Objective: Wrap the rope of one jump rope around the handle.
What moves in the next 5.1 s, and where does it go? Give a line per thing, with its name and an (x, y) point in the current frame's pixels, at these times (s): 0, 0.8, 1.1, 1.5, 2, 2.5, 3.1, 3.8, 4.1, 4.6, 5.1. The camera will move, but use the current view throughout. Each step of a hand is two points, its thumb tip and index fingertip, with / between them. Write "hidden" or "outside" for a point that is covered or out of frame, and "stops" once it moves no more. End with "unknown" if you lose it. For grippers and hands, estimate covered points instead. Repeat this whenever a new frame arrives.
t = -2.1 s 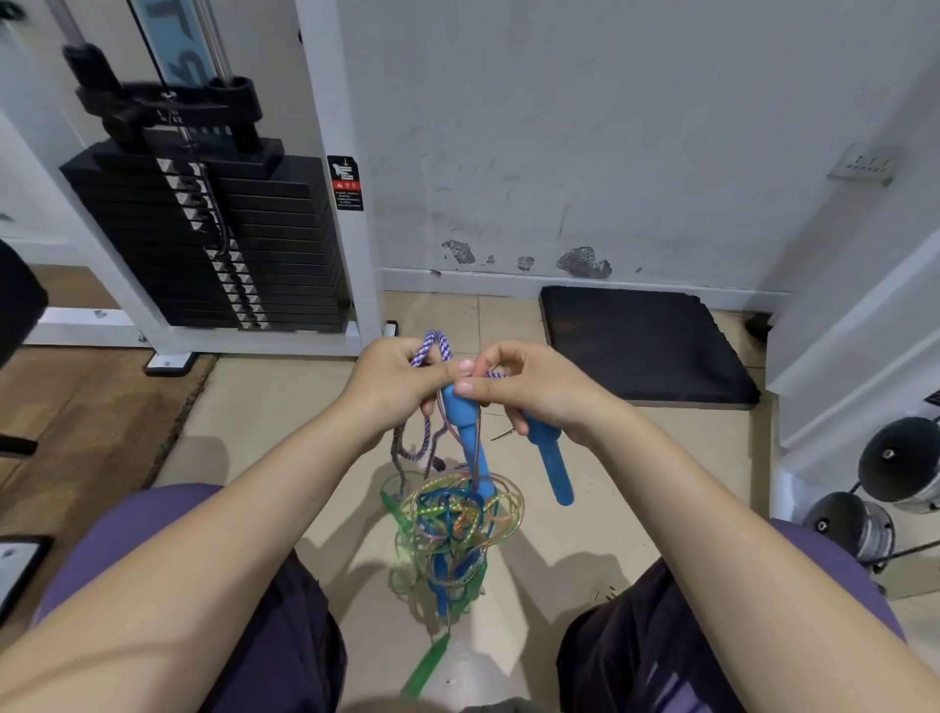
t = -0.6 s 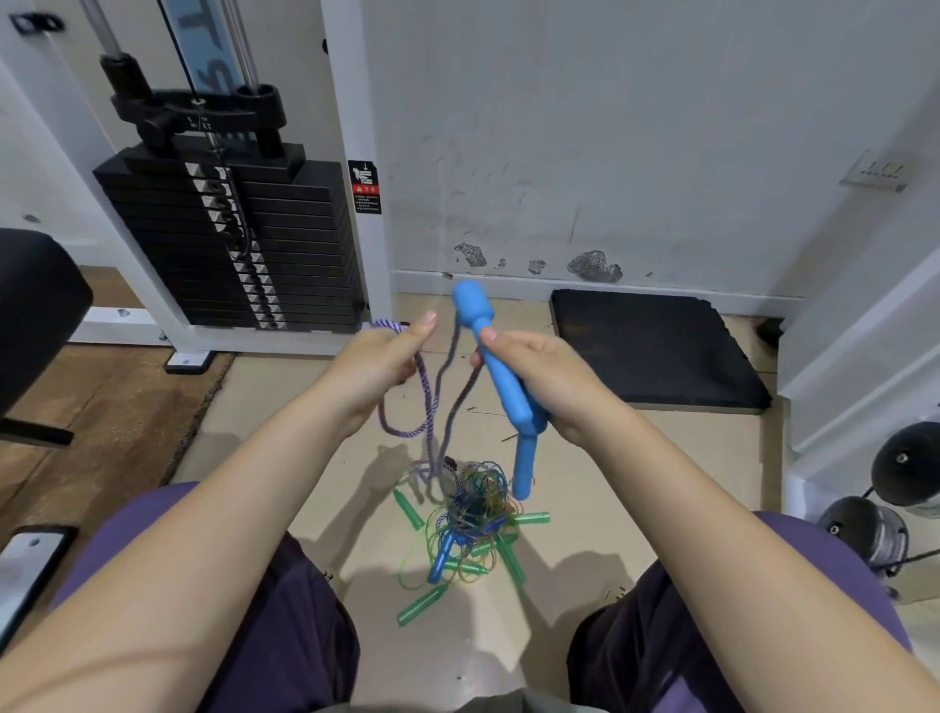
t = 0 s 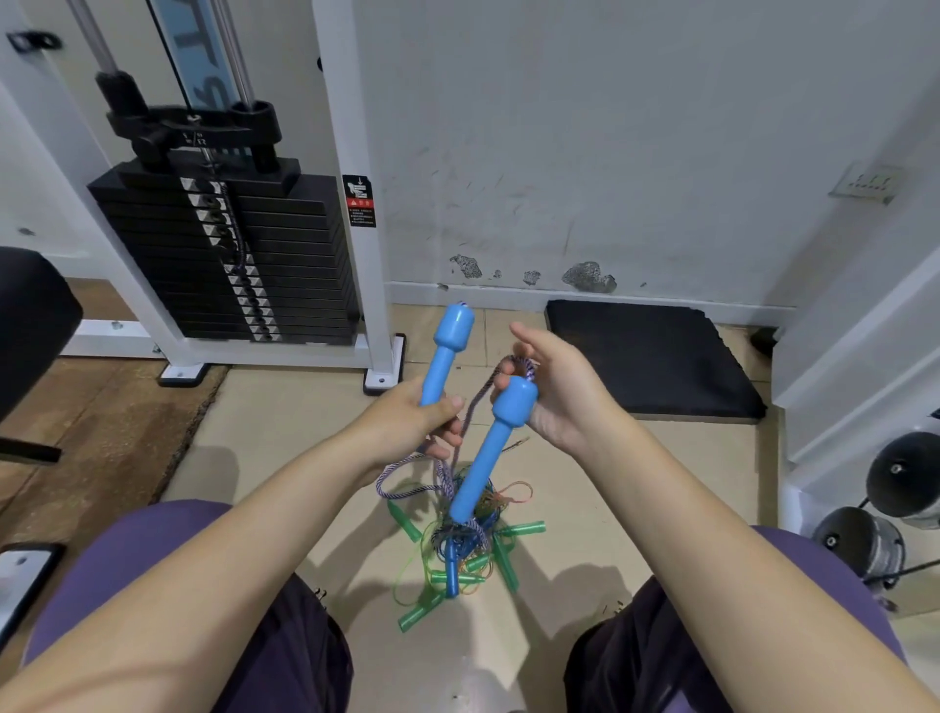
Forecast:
purple-white jump rope with light blue handles: (470, 397) (473, 415) (462, 422) (474, 400) (406, 305) (469, 440) (458, 350) (468, 407) (477, 431) (479, 429) (405, 317)
left hand: (461, 398)/(453, 407) (484, 462)/(446, 435) (478, 457)/(476, 424) (467, 445)/(455, 447) (407, 326)/(414, 362) (452, 474)/(415, 474) (452, 383)/(429, 411) (456, 445)/(421, 449) (473, 463)/(447, 473) (472, 459)/(440, 460) (415, 334)/(408, 368)
right hand: (506, 329)/(515, 357) (494, 325)/(488, 364) (456, 370)/(487, 399) (492, 337)/(497, 362) (493, 362)/(501, 361) (470, 379)/(487, 368) (473, 353)/(470, 353) (485, 343)/(488, 367) (474, 348)/(496, 379) (471, 370)/(491, 373) (452, 389)/(442, 392)

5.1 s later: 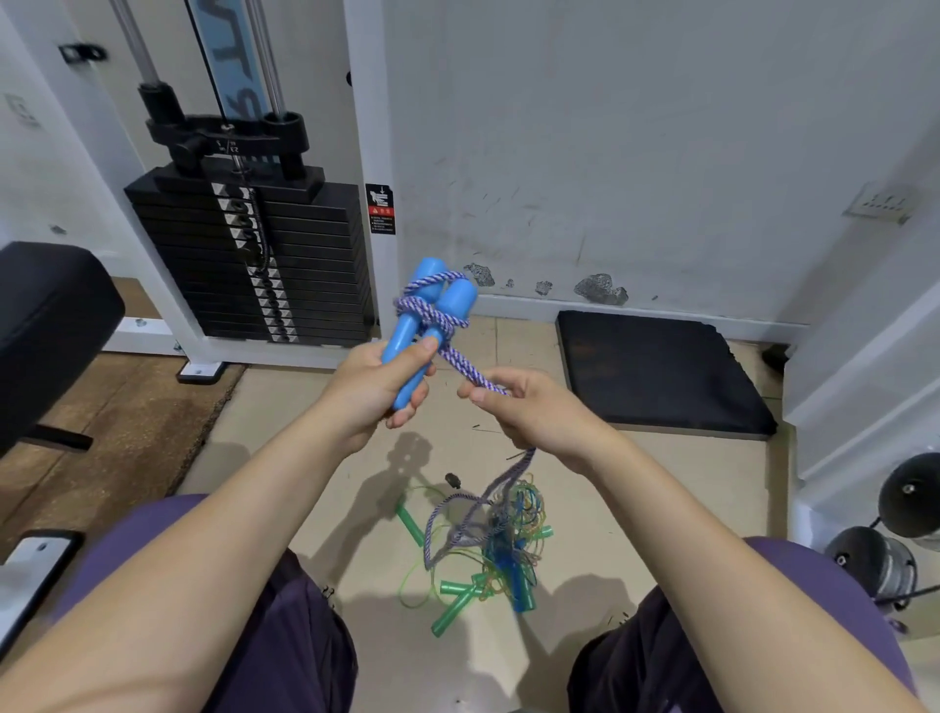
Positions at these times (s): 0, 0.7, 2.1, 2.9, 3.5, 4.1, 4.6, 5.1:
purple-white jump rope with light blue handles: (426, 320) (485, 450) (477, 438) (465, 352) (360, 311) (495, 443) (490, 413) (420, 320)
left hand: (434, 338)/(426, 370) (477, 497)/(438, 474) (471, 475)/(445, 468) (465, 412)/(441, 397) (378, 345)/(356, 352) (506, 462)/(457, 466) (480, 463)/(450, 448) (433, 355)/(411, 364)
right hand: (469, 391)/(460, 393) (472, 389)/(487, 384) (477, 388)/(505, 394) (492, 364)/(472, 356) (484, 370)/(499, 398) (480, 371)/(509, 367) (512, 320)/(504, 383) (474, 385)/(485, 417)

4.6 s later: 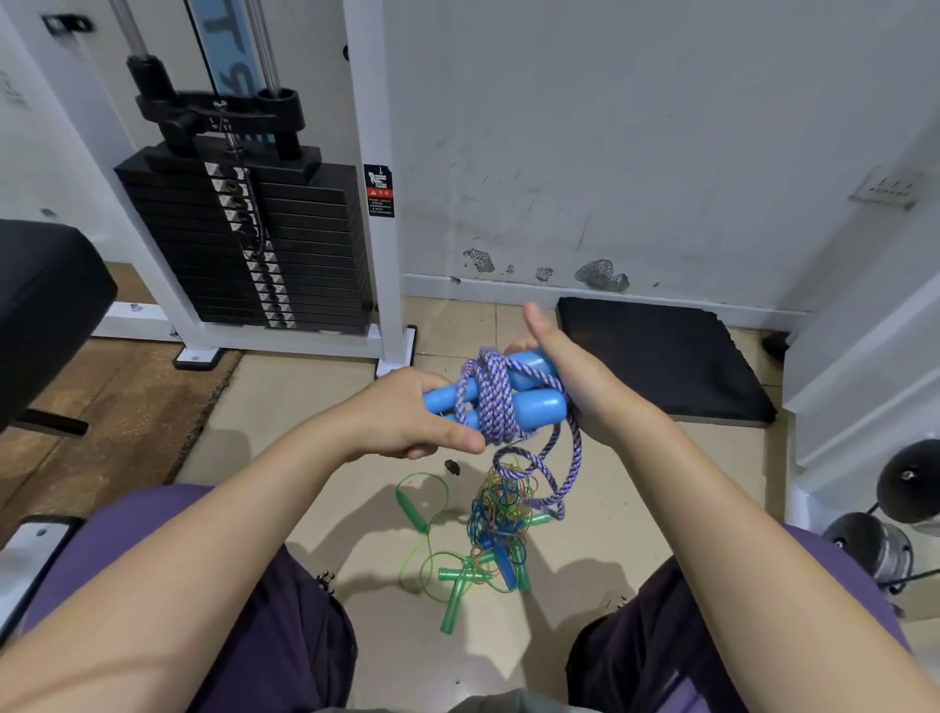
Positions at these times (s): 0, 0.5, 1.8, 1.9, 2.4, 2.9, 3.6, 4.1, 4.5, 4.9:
purple-white jump rope with light blue handles: (493, 398) (421, 303) (498, 421) (494, 412) (467, 420) (341, 286) (469, 489) (457, 426) (403, 329) (394, 329)
left hand: (483, 449)/(452, 434) (435, 339)/(413, 348) (504, 433)/(456, 440) (501, 432)/(454, 436) (500, 430)/(469, 461) (384, 295)/(371, 309) (495, 457)/(439, 511) (477, 460)/(447, 466) (442, 349)/(420, 362) (422, 343)/(393, 345)
right hand: (516, 303)/(507, 368) (477, 370)/(488, 402) (494, 360)/(528, 374) (492, 355)/(513, 378) (467, 361)/(485, 375) (525, 354)/(528, 373) (457, 445)/(432, 417) (491, 339)/(472, 401) (490, 384)/(491, 411) (532, 342)/(560, 381)

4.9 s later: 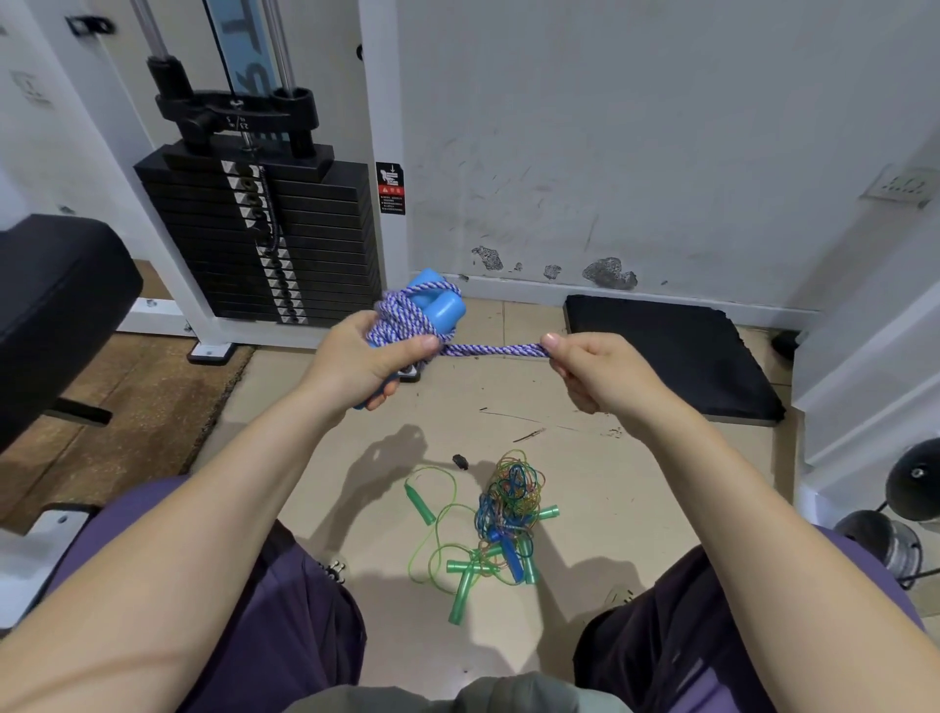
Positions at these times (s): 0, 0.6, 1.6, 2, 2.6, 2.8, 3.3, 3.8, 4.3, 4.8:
purple-white jump rope with light blue handles: (408, 322) (465, 362) (452, 357) (466, 369) (466, 369) (460, 364) (438, 344) (465, 360) (474, 364) (466, 378)
left hand: (435, 336)/(407, 337) (499, 390)/(469, 387) (489, 374)/(465, 380) (497, 381)/(471, 393) (497, 379)/(469, 395) (491, 372)/(465, 389) (475, 361)/(442, 347) (505, 395)/(468, 342) (512, 403)/(478, 350) (492, 409)/(465, 375)
right hand: (543, 335)/(570, 374) (506, 344)/(524, 358) (515, 348)/(503, 377) (513, 336)/(509, 367) (497, 362)/(511, 347) (499, 368)/(508, 354) (500, 353)/(510, 347) (507, 354)/(523, 331) (510, 345)/(520, 350) (529, 324)/(542, 336)

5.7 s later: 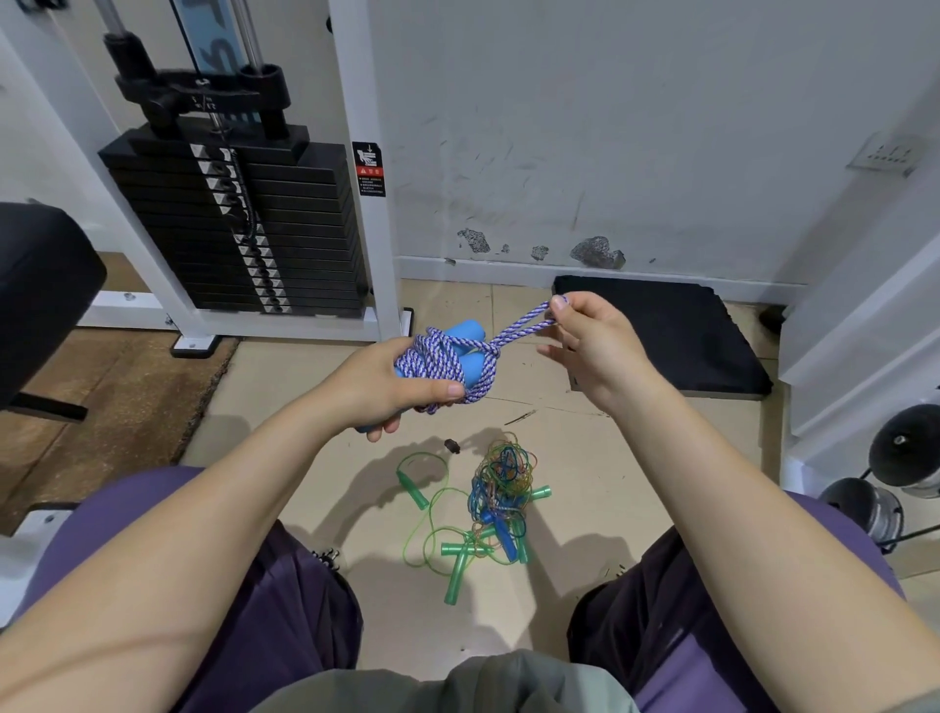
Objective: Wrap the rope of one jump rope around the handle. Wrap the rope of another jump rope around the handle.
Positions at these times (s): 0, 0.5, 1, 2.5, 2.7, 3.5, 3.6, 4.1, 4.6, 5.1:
purple-white jump rope with light blue handles: (435, 368) (462, 379) (448, 354) (438, 392) stops
tangled bunch of green, blue and orange jump ropes: (493, 500) (493, 500) (493, 500) (500, 519) (496, 488) (480, 532) (482, 541) (431, 530) (453, 498) (435, 505)
left hand: (465, 389)/(443, 372) (487, 396)/(478, 379) (476, 382)/(455, 361) (507, 463)/(497, 458) (500, 447)/(490, 443) (523, 424)/(517, 432) (501, 424)/(497, 441) (518, 393)/(518, 416) (478, 420)/(481, 436) (497, 381)/(505, 406)
right hand: (551, 304)/(548, 310) (500, 322)/(542, 332) (554, 293)/(568, 309) (512, 437)/(520, 440) (513, 425)/(532, 430) (582, 269)/(592, 274) (620, 272)/(624, 282) (506, 359)/(492, 363) (551, 318)/(541, 341) (515, 367)/(521, 310)

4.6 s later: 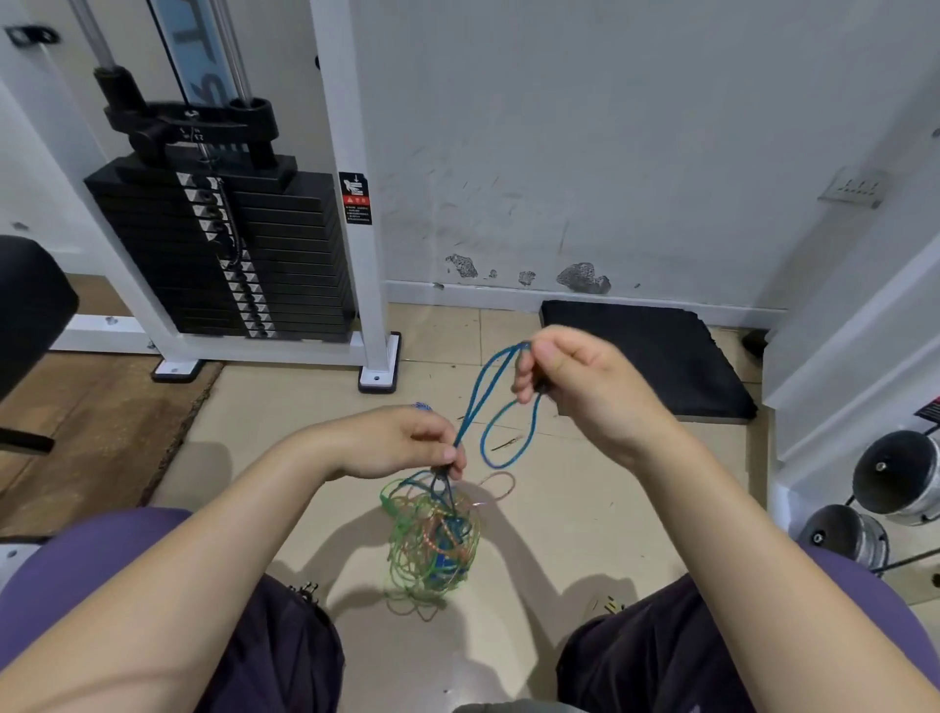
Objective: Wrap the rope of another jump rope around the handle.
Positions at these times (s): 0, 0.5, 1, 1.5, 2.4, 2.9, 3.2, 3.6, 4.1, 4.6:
tangled bunch of green, blue and orange jump ropes: (433, 532) (415, 542) (422, 526) (448, 515) (482, 483) (438, 551) (471, 516) (410, 522) (396, 508) (414, 533)
left hand: (457, 452)/(461, 468) (475, 413)/(483, 439) (460, 456)/(468, 422) (465, 433)/(471, 443) (442, 374)/(454, 372) (457, 473)/(437, 470) (502, 456)/(508, 436) (446, 466)/(427, 477) (446, 395)/(428, 429) (483, 434)/(458, 470)
right hand: (528, 349)/(519, 373) (493, 399)/(500, 341) (464, 431)/(466, 433) (509, 380)/(514, 381) (495, 429)/(491, 422) (536, 361)/(551, 348) (488, 401)/(481, 388) (543, 364)/(553, 364) (529, 358)/(533, 403) (468, 452)/(466, 436)

